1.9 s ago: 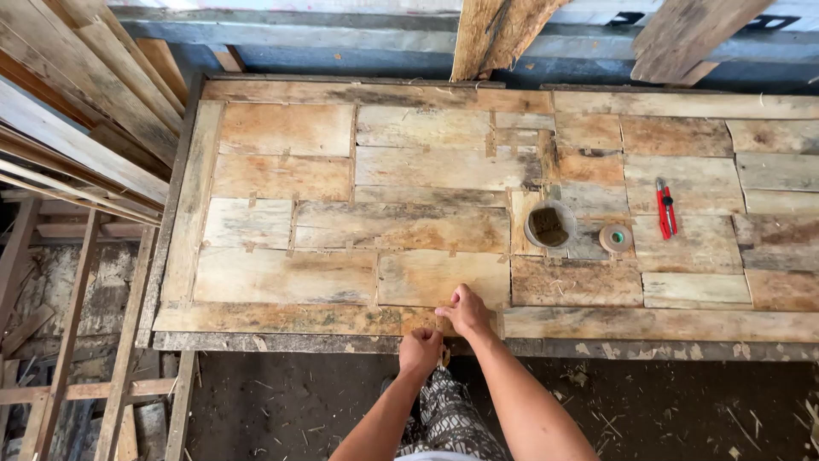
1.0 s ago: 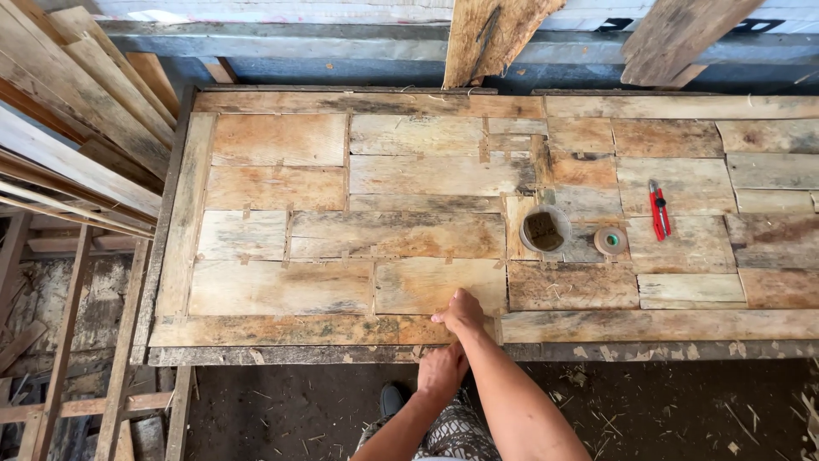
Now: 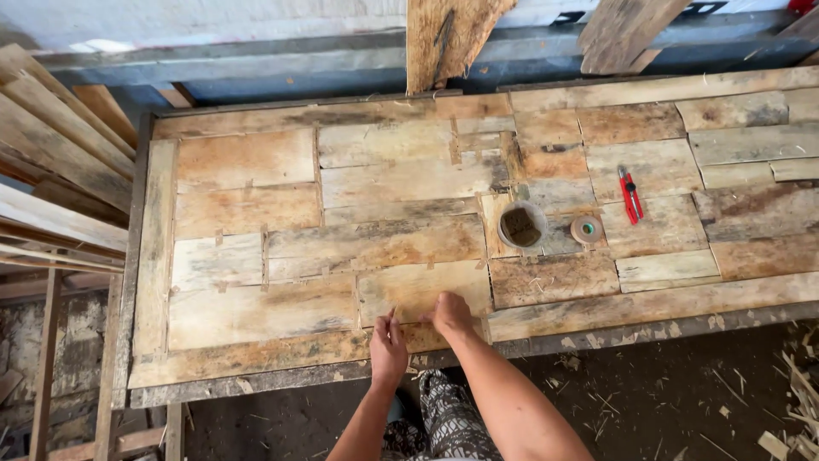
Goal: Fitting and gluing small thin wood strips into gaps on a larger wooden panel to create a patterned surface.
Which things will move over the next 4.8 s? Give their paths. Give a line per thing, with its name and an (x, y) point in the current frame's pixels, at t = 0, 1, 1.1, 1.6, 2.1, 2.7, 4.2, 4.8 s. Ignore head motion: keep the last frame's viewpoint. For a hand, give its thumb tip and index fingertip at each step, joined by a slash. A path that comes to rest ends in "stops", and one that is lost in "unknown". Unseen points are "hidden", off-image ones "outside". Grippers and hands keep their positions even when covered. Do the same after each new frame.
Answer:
brown paper tape strip: (390, 315) (389, 312) (388, 312) (390, 314) (396, 314) (436, 347) (549, 221) (532, 219)
left hand: (395, 319)/(396, 323) (391, 316)/(392, 325) (390, 316)/(392, 324) (390, 316)/(390, 323) (398, 318)/(396, 322) (434, 354)/(436, 354) (518, 248)/(513, 261) (517, 234)/(508, 253)
right hand: (433, 303)/(437, 312) (423, 316)/(439, 309) (420, 323)/(439, 309) (419, 316)/(439, 311) (421, 316)/(438, 313) (444, 343)/(444, 345) (571, 199)/(568, 198) (530, 226)/(539, 220)

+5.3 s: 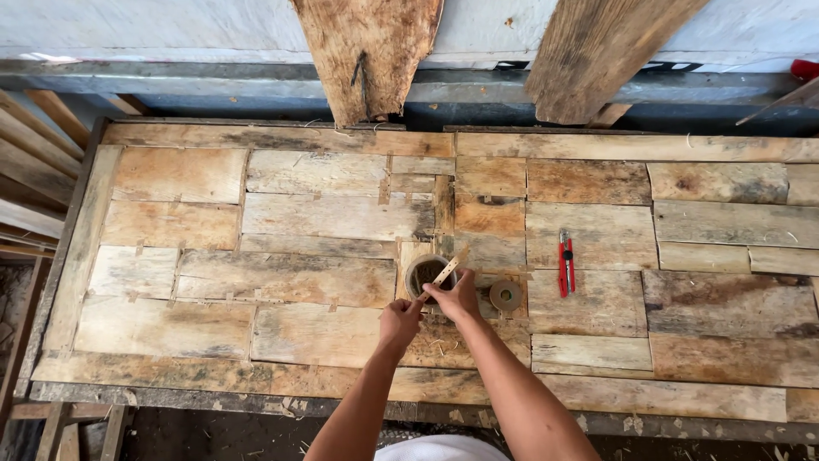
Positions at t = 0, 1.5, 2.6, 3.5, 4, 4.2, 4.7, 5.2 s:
brown paper tape strip: (439, 278) (422, 317) (459, 328) (404, 367) (392, 365) (390, 362) (364, 355) (354, 368)
clear plastic cup with sponge: (429, 277) (438, 275) (482, 256) stops
left hand: (422, 297)/(420, 315) (399, 355)/(393, 368) (436, 372)/(430, 384) (382, 415)/(380, 424) (384, 419)/(382, 426) (380, 417)/(380, 421) (313, 378)/(320, 379) (298, 370)/(296, 372)
right hand: (425, 284)/(459, 271) (453, 276)/(461, 280) (481, 289)/(491, 287) (428, 318)/(429, 317) (403, 313)/(404, 312) (401, 310)/(403, 311) (413, 331)/(414, 333) (403, 367)/(407, 370)

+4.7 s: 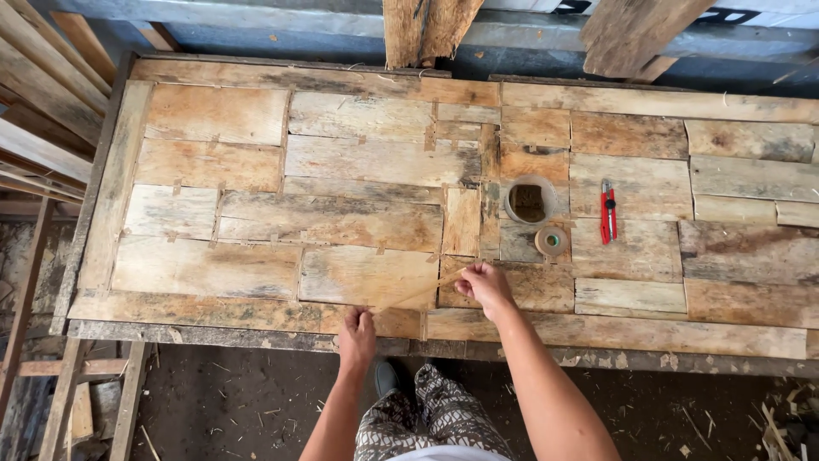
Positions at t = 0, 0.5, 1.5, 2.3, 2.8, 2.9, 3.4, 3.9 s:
brown paper tape strip: (416, 293) (405, 306) (423, 313) (427, 311) stops
left hand: (366, 314)/(371, 316) (351, 306)/(347, 308) (412, 331)/(407, 319) (403, 321)/(398, 322) (405, 304)/(399, 307) stops
right hand: (464, 271)/(465, 273) (453, 307)/(456, 309) (451, 296)/(455, 296) (455, 305)/(457, 308) (455, 305)/(459, 309) (458, 305)/(460, 309) (460, 310)/(461, 310) (453, 302)/(460, 306)

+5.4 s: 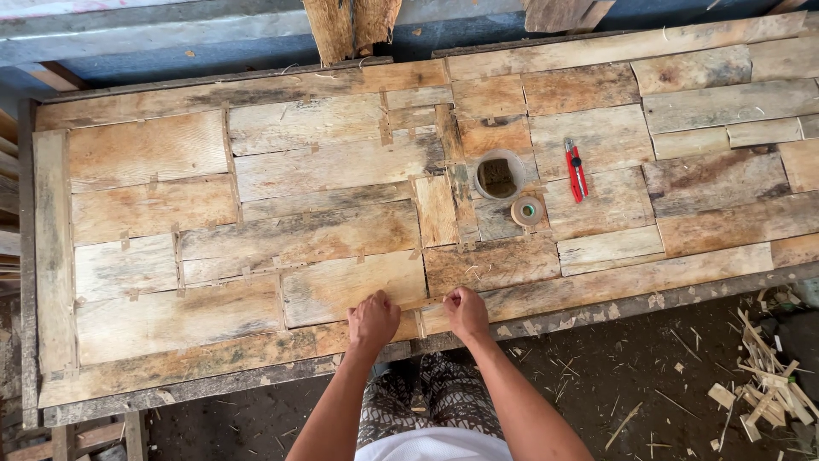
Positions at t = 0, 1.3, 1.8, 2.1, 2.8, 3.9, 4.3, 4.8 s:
left hand: (390, 306)/(388, 310) (388, 305)/(385, 308) (387, 306)/(385, 309) (388, 305)/(384, 307) (390, 304)/(386, 308) (390, 307)/(383, 308) (397, 317)/(393, 319) (398, 326)/(396, 329)
right hand: (444, 298)/(449, 305) (440, 298)/(447, 304) (446, 295)/(457, 295) (437, 295)/(456, 297) (427, 298)/(453, 293) (418, 298)/(448, 290) stops

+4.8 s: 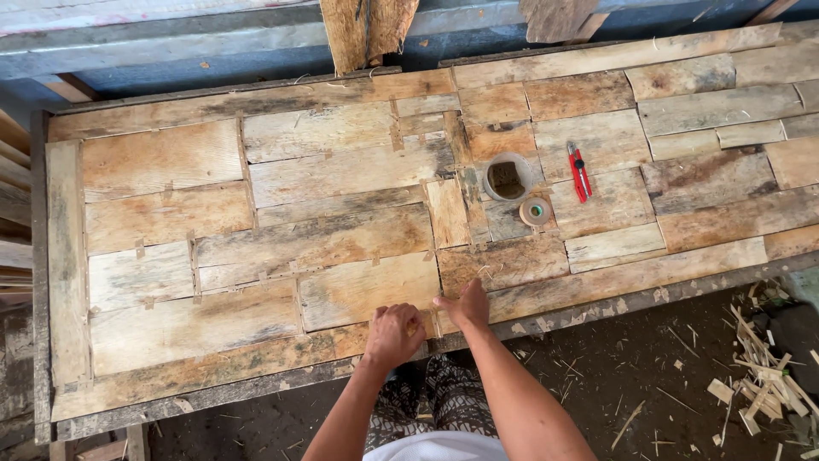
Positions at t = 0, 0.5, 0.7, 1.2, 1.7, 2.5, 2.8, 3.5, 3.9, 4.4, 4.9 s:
brown paper tape strip: (426, 310) (411, 291) (411, 289) (416, 289) (418, 287) (431, 294) (441, 301) (418, 271) stops
left hand: (416, 324)/(415, 328) (408, 306)/(402, 308) (408, 304)/(401, 306) (414, 304)/(407, 305) (416, 303)/(409, 306) (425, 308)/(420, 312) (429, 312)/(424, 315) (408, 284)/(403, 289) stops
right hand: (434, 298)/(464, 291) (432, 297)/(461, 290) (444, 289)/(461, 290) (439, 299)/(463, 296) (445, 295)/(464, 295) (455, 285)/(457, 289) (456, 285)/(445, 292) (449, 282)/(444, 283) (450, 281)/(438, 270) (456, 281)/(448, 286) (461, 284)/(445, 267)

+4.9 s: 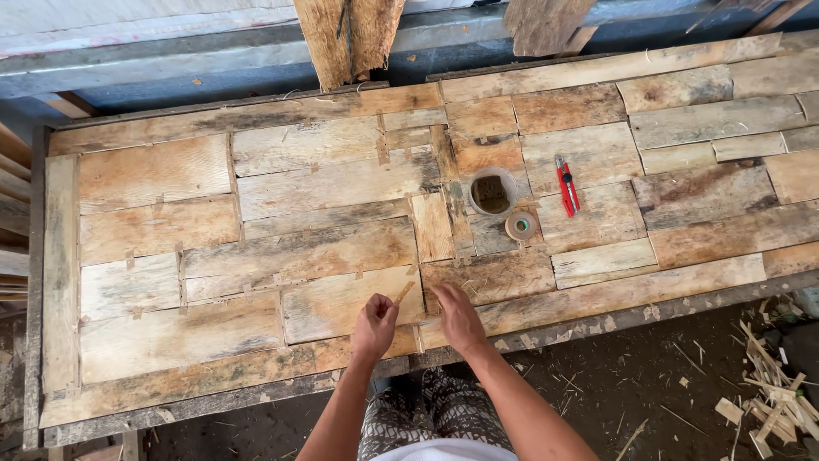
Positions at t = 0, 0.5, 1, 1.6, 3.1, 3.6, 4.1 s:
right hand: (448, 303)/(433, 285) (436, 307)/(422, 288) (433, 288)/(427, 296) (434, 285)/(429, 285) (429, 292)/(431, 295) stops

